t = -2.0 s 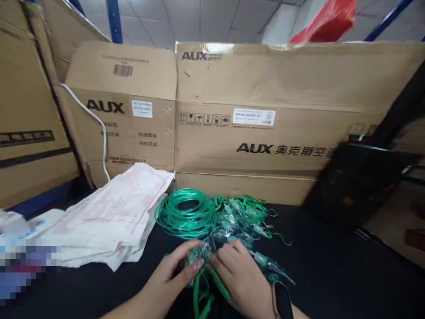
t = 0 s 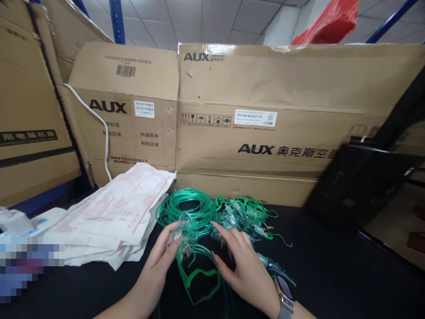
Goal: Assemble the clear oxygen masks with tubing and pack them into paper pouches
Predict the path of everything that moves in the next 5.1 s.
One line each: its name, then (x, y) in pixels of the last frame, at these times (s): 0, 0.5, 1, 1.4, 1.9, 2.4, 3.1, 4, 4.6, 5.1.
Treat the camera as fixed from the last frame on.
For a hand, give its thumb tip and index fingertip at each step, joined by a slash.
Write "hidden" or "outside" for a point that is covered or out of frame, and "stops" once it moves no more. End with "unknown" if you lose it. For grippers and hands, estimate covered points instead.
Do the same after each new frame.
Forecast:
clear oxygen mask with green strap: (187, 239) (187, 246) (184, 242) (188, 251) (197, 260) (184, 246) (182, 241) (190, 256) (195, 258) (199, 268)
left hand: (178, 235)/(183, 222) (194, 248)/(187, 242) (191, 244)/(181, 240) (196, 251)/(188, 246) (202, 265)/(204, 251) (193, 246)/(190, 246) (190, 242)/(187, 239) (187, 235)/(199, 230) (196, 250)/(201, 235) (204, 273)/(207, 244)
right hand: (219, 254)/(214, 225) (200, 287)/(206, 272) (209, 280)/(214, 303) (208, 279)/(213, 299) (203, 285)/(208, 303) (198, 295)/outside (200, 283)/(205, 306) (215, 246)/(207, 253) (212, 253)/(204, 255) (207, 261)/(207, 261)

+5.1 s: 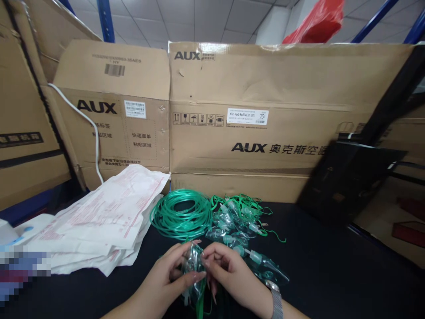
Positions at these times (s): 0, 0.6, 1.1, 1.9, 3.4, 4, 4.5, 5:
clear oxygen mask with green strap: (194, 269) (242, 215) (237, 216) hidden hidden hidden hidden hidden
clear oxygen mask: (235, 242) (235, 242) (235, 242) (235, 242) (235, 244) (236, 242) (236, 233) (204, 263)
left hand: (198, 273)/(201, 244) outside/(201, 280) (183, 285)/(197, 287) (194, 278)/(199, 281) (202, 309)/(206, 313) (201, 318)/(206, 316) (203, 295)/(210, 293) (198, 265)/(196, 258)
right hand: (202, 261)/(202, 261) (251, 209)/(248, 207) (244, 213)/(242, 203) (202, 288)/(199, 284) (237, 262)/(231, 239) (234, 241)/(231, 240) (240, 234)/(226, 224) unknown

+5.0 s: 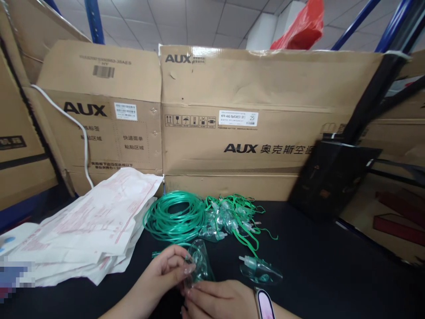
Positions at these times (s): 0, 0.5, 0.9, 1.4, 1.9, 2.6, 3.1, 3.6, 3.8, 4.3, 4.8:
clear oxygen mask: (198, 264) (188, 266) (186, 262) (185, 262) (185, 262) (185, 263) (185, 262) (184, 251) (185, 251) (186, 256) (186, 264)
small metal nose clip: hidden hidden hidden hidden hidden hidden (259, 216) (254, 197) (225, 220) (209, 233) (206, 247)
left hand: (192, 266)/(190, 259) (189, 258)/(184, 261) (186, 253)/(181, 258) (185, 253)/(181, 258) (185, 252)/(181, 257) (185, 253)/(181, 258) (185, 252)/(181, 258) (183, 246)/(178, 252) (183, 247)/(180, 250) (185, 252)/(187, 251) (187, 255)/(189, 254)

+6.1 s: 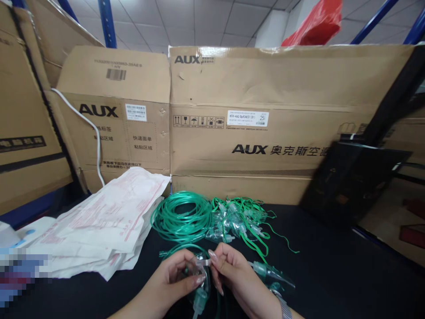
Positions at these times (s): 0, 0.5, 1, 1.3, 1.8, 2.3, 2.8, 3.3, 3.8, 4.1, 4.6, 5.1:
clear oxygen mask: (200, 284) (198, 288) (201, 293) (208, 298) (208, 300) (204, 299) (207, 300) (205, 299) (206, 297) (209, 293) (208, 295) (205, 294)
small metal nose clip: (204, 262) (201, 270) (202, 271) (202, 280) (204, 287) (202, 285) (203, 284) (202, 281) (202, 278) (202, 274) (195, 285) hidden
left hand: (202, 278)/(201, 273) (200, 270)/(190, 281) (196, 270)/(193, 276) (199, 287)/(187, 287) (201, 297)/(186, 299) (201, 288)/(177, 291) (203, 287)/(190, 296) (204, 283)/(185, 291) (201, 282)/(192, 287) (202, 275)/(198, 288) (199, 267)/(204, 288) (204, 275)/(195, 289)
right hand: (212, 250)/(216, 263) (206, 260)/(207, 263) (209, 260)/(205, 277) (213, 265)/(216, 280) (207, 267)/(215, 283) (208, 267)/(216, 284) (208, 267)/(216, 285) (207, 265)/(214, 282) (205, 260)/(211, 279) (205, 259)/(212, 276) (204, 262)/(209, 278) (209, 270)/(207, 268)

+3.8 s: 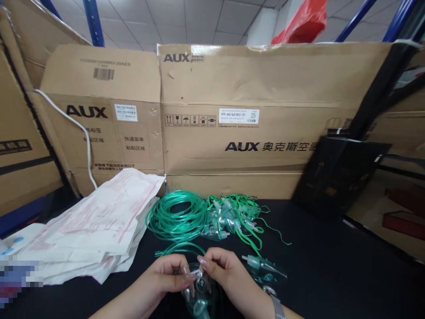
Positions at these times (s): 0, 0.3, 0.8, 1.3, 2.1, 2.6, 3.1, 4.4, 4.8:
small metal nose clip: (196, 274) (196, 270) (189, 281) hidden hidden hidden hidden (192, 268) (191, 277)
left hand: (195, 278)/(187, 283) (196, 271)/(193, 284) (193, 264)/(199, 283) (198, 271)/(190, 285) (197, 273)/(188, 285) (196, 267)/(191, 284) (196, 267)/(190, 283) (193, 265)/(184, 281) (193, 256)/(198, 279)
right hand: (199, 257)/(206, 274) (199, 255)/(206, 271) (198, 258)/(204, 274) (204, 266)/(202, 264) (205, 271)/(199, 264) (204, 275)/(200, 270) (202, 278)/(199, 271) (198, 260)/(199, 278) (196, 264)/(203, 279)

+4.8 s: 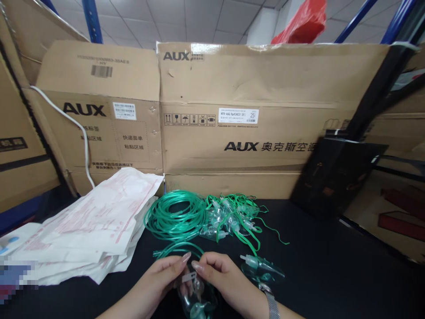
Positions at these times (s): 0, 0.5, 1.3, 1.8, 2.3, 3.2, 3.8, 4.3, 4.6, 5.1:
clear oxygen mask: (195, 293) (201, 293) (201, 289) (198, 276) (184, 254) (184, 253) (184, 262) (186, 262) (187, 260) (184, 259)
small metal nose clip: (189, 276) (189, 283) (195, 275) (194, 254) (173, 253) hidden hidden hidden hidden hidden
green elastic strap: (249, 237) (249, 237) (249, 237) (249, 237) (241, 238) (226, 240) (232, 243) (230, 245) (235, 243) (235, 246)
left hand: (192, 256)/(197, 279) (192, 263)/(201, 276) (193, 268)/(189, 274) (185, 273)/(190, 263) (191, 264)/(187, 264) (189, 256)/(190, 261) (179, 256)/(170, 267) (188, 256)/(178, 270) (185, 258)/(184, 267) (180, 254)/(183, 261)
right hand: (195, 264)/(201, 279) (200, 264)/(204, 275) (200, 253)/(205, 273) (204, 251)/(210, 269) (227, 231)/(213, 226) (222, 236)/(211, 237) (210, 245)/(210, 254) (202, 257)/(199, 254) (205, 260)/(205, 264) (207, 273)/(208, 269)

